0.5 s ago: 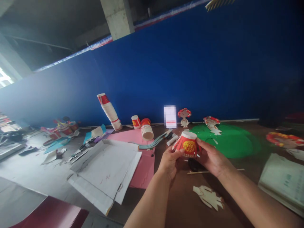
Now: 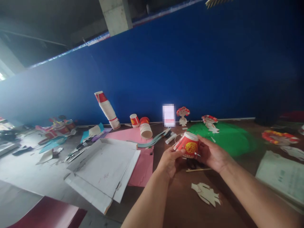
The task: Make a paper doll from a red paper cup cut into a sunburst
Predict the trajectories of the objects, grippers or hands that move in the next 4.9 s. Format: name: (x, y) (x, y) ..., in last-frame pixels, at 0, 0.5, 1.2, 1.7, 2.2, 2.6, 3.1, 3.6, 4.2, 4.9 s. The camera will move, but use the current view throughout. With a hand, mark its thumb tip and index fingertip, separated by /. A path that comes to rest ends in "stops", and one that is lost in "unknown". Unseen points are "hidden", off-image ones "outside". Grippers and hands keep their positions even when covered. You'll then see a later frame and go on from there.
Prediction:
red paper cup cut into strips: (190, 145) (186, 148) (185, 149) (178, 153) (176, 155) (176, 158) (177, 161) (178, 160) (179, 160) (183, 161)
left hand: (187, 149)/(185, 144) (177, 142)/(178, 140) (170, 140)/(174, 142) (168, 143)/(168, 147) (169, 144)/(166, 150) (167, 149)/(163, 152) (173, 153)/(178, 150) (172, 151)/(176, 150) (173, 151)/(178, 151) (179, 154)/(182, 153)
right hand: (196, 135)/(192, 136) (192, 140)/(188, 138) (191, 143)/(189, 142) (183, 148)/(179, 146) (181, 150)/(178, 151) (178, 154)/(175, 152) (177, 154)/(179, 158) (188, 156)/(182, 153) (184, 154)/(178, 156) (183, 148)/(181, 156)

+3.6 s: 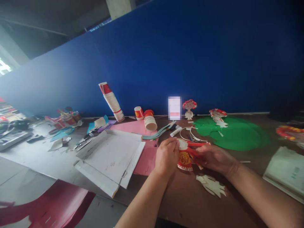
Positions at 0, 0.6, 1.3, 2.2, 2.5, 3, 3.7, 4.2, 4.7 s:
left hand: (178, 143)/(182, 143) (180, 144)/(184, 144) (185, 146)/(189, 146) (184, 149)/(185, 151) (186, 148)/(188, 151) (189, 152)/(191, 151) (186, 152)/(185, 156) (188, 155)/(187, 158) (177, 151)/(181, 149)
right hand: (195, 149)/(188, 146) (190, 146)/(184, 148) (190, 141)/(187, 148) (189, 149)/(186, 145) (188, 146)/(186, 144) (186, 145)/(182, 143) (189, 142)/(186, 132) (192, 148)/(185, 149) (187, 154)/(188, 158)

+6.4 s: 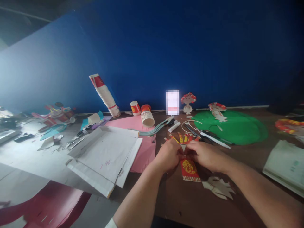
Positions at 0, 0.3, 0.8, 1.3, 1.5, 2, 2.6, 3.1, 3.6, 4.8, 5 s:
left hand: (183, 156)/(182, 156) (181, 155)/(181, 155) (183, 155)/(182, 156) (184, 155)/(184, 156) (182, 154)/(183, 157) (187, 157)/(184, 156) (187, 156)/(185, 157) (187, 156)/(186, 155) (184, 152)/(185, 155) (178, 146)/(177, 146) (177, 145)/(177, 146)
right hand: (189, 155)/(187, 156) (191, 153)/(188, 156) (191, 153)/(189, 157) (194, 148)/(189, 149) (190, 155)/(189, 157) (193, 154)/(192, 159) (197, 153)/(193, 153) (196, 151)/(191, 151) (196, 153)/(191, 154) (184, 144)/(182, 147) (184, 144)/(182, 146)

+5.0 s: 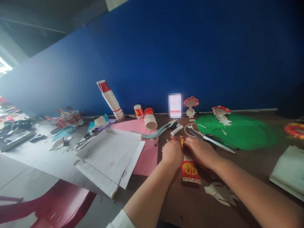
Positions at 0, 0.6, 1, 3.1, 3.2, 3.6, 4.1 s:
red paper cup cut into strips: (187, 156) (184, 158) (185, 159) (189, 139) (189, 139) (187, 137) (186, 134)
left hand: (179, 148)/(180, 149) (175, 143)/(175, 148) (179, 152)/(175, 153) (159, 128)/(159, 127) (162, 126)/(164, 129) (169, 131)/(182, 133) (175, 133)/(171, 136)
right hand: (187, 147)/(184, 150) (186, 147)/(184, 149) (187, 146)/(187, 149) (190, 134)/(190, 135) unknown

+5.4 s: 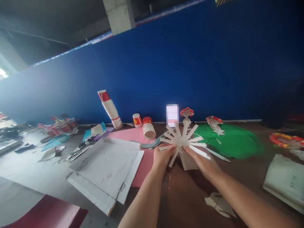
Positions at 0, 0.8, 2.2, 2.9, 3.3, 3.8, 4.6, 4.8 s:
red paper cup cut into strips: (182, 143) (180, 144) (181, 144) (182, 144) (182, 145) (182, 144) (182, 155) (182, 155)
left hand: (178, 144)/(175, 145) (179, 148)/(176, 149) (178, 148)/(177, 148) (179, 148)/(179, 149) (179, 148)/(179, 149) (179, 146)/(178, 149) (165, 138)/(162, 135) (174, 150)/(172, 147)
right hand: (183, 146)/(180, 143) (181, 147)/(181, 136) (180, 148)/(177, 139) (179, 148)/(176, 143) (179, 149)/(176, 145) unknown

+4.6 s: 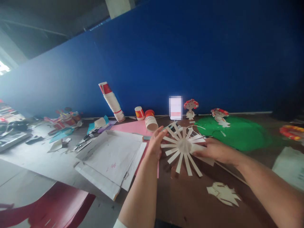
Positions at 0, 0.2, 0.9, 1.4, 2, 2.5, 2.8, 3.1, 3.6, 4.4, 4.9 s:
red paper cup cut into strips: (185, 147) (185, 147) (186, 144) (185, 145) (181, 141) (171, 131) (170, 130) (169, 128) stops
black scissors: hidden hidden hidden hidden hidden (201, 142) (200, 139) (200, 142) (196, 144) stops
left hand: (168, 130)/(165, 127) (177, 142)/(175, 139) (173, 140)/(173, 140) (180, 146)/(178, 142) (178, 142)/(175, 135) (169, 132)/(166, 131) (169, 131)/(166, 130) (166, 129)/(165, 129) unknown
right hand: (191, 153)/(189, 151) (192, 154)/(190, 152) (193, 147)/(188, 143) (192, 144)/(190, 141) (205, 127)/(199, 129) (203, 148)/(204, 146) (202, 144)/(201, 139) (197, 141)/(193, 135) (196, 148)/(190, 141) unknown

